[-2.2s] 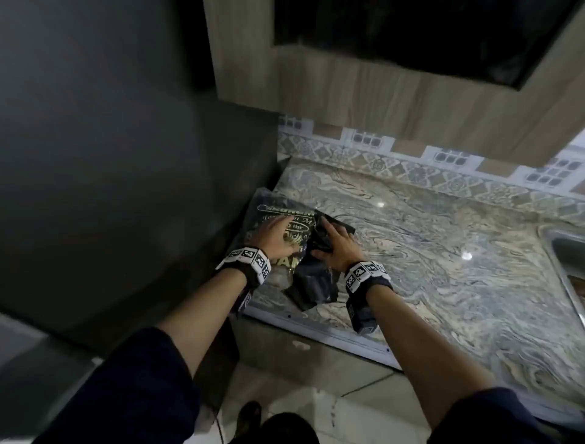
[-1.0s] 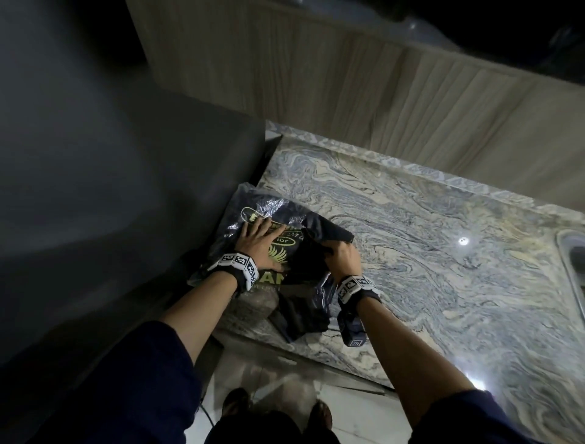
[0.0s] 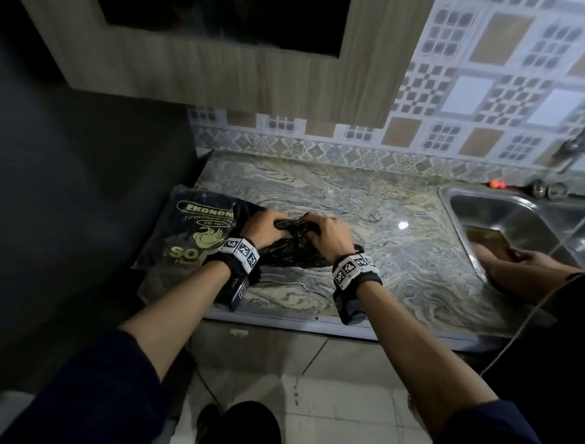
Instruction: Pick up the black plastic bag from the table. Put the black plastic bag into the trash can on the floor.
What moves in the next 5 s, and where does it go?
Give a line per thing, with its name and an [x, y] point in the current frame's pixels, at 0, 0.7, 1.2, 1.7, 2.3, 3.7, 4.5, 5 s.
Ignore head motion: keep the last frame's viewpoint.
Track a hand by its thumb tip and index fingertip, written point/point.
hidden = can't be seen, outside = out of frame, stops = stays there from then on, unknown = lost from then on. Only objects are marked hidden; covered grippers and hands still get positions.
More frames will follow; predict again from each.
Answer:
black plastic bag: [292, 245] [226, 292] [183, 324] [258, 384] outside outside outside outside
left hand: [293, 234]/[292, 227] [208, 229]/[213, 222] [163, 263]/[166, 255] [245, 401]/[237, 347] [256, 442]/[249, 390] outside outside outside
right hand: [311, 233]/[302, 217] [213, 261]/[241, 189] [164, 379]/[205, 300] [237, 348]/[248, 313] [277, 435]/[271, 375] outside outside outside/[258, 442]

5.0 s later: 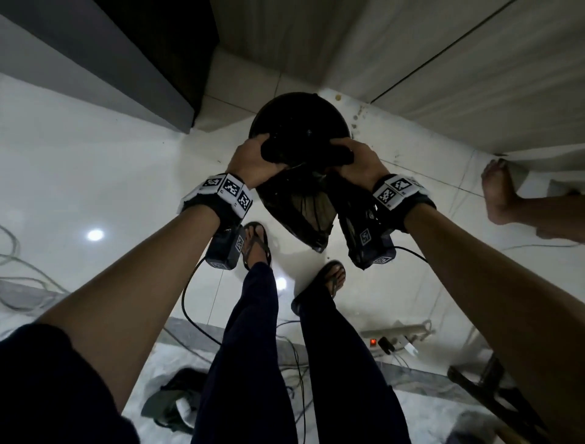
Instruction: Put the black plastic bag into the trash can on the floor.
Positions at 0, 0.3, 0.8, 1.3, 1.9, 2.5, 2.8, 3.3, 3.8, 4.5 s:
black plastic bag: [306, 183] [296, 156] [301, 156] [316, 128] [310, 118] [304, 123] [314, 123] [302, 136] [301, 135] [305, 131]
left hand: [287, 164]/[273, 137] [290, 128]/[261, 105] [281, 138]/[289, 122] [309, 112]/[302, 94] [278, 99]/[300, 89] [287, 124]/[278, 91] [293, 95]/[301, 78] [296, 125]/[298, 88] [270, 114]/[269, 76] [285, 131]/[289, 87]
right hand: [327, 170]/[330, 145] [310, 137]/[320, 124] [314, 159]/[318, 134] [345, 101]/[326, 94] [341, 104]/[320, 99] [319, 127]/[322, 93] [327, 97]/[324, 82] [308, 124]/[315, 91] [324, 117]/[321, 84] [313, 133]/[325, 96]

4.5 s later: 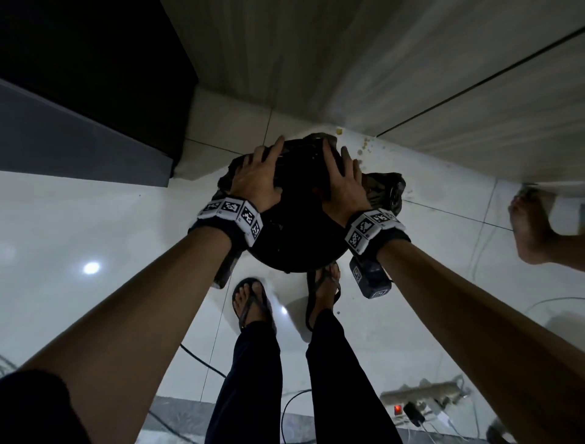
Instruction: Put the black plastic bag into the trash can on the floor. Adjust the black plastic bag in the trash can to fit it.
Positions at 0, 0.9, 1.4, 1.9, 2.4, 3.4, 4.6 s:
black plastic bag: [303, 188] [289, 207] [295, 210] [293, 214] [294, 220] [290, 233] [290, 211]
left hand: [279, 189]/[280, 136] [252, 220]/[225, 173] [271, 248]/[250, 200] [260, 246]/[218, 214] [282, 277]/[284, 270] [272, 286]/[248, 266] [254, 233]/[231, 188]
right hand: [314, 189]/[326, 144] [331, 207]/[350, 169] [323, 239]/[359, 199] [333, 247]/[363, 203] [321, 277]/[320, 271] [335, 278]/[343, 258] [330, 235]/[340, 207]

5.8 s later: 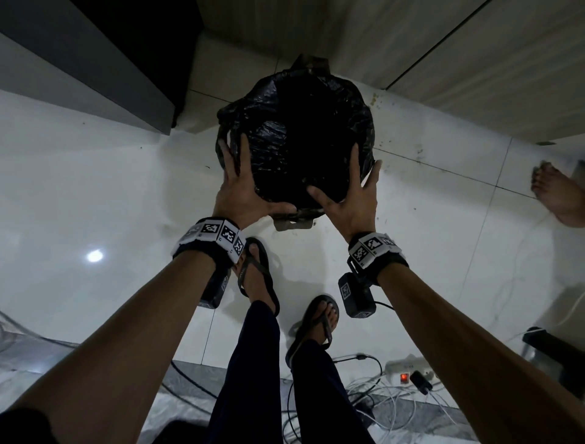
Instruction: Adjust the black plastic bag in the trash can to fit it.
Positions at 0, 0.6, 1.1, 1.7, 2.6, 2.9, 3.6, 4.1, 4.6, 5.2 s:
black plastic bag: [298, 142] [299, 139] [300, 129] [304, 130] [300, 127] [301, 127] [304, 129] [304, 136] stops
left hand: [297, 209]/[245, 135] [290, 206]/[279, 209] [290, 199]/[285, 177] [291, 196]/[290, 165] [290, 194]/[276, 141] [276, 200]/[270, 151] [252, 107]/[269, 58] [283, 86]/[301, 53] [255, 112]/[252, 85] [255, 155]/[223, 120]
right hand: [309, 187]/[355, 146] [313, 205]/[311, 204] [312, 197]/[323, 183] [309, 197]/[311, 175] [321, 197]/[329, 156] [341, 196]/[331, 165] [355, 126]/[356, 78] [333, 94]/[325, 57] [350, 116]/[359, 84] [348, 156]/[380, 120]

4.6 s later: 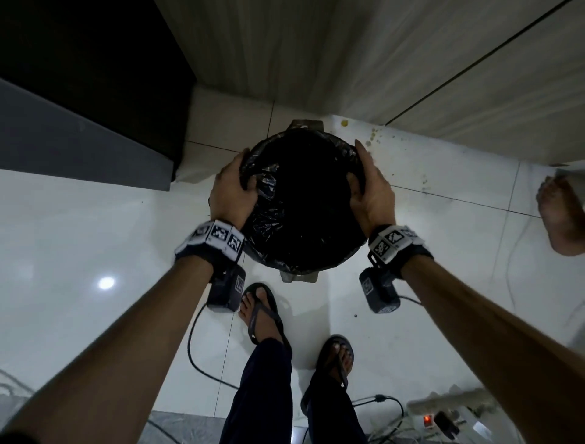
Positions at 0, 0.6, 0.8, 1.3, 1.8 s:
black plastic bag: [302, 200] [301, 202] [302, 201] [302, 204] [252, 129]
small round trash can: [302, 203] [301, 209] [302, 211] [303, 213] [255, 137]
left hand: [252, 177]/[247, 150] [256, 221]/[220, 188] [265, 232]/[217, 202] [309, 262]/[231, 223] [261, 187]/[177, 148]
right hand: [351, 175]/[357, 143] [352, 216]/[383, 180] [345, 229]/[379, 191] [322, 250]/[380, 212] [287, 176]/[333, 124]

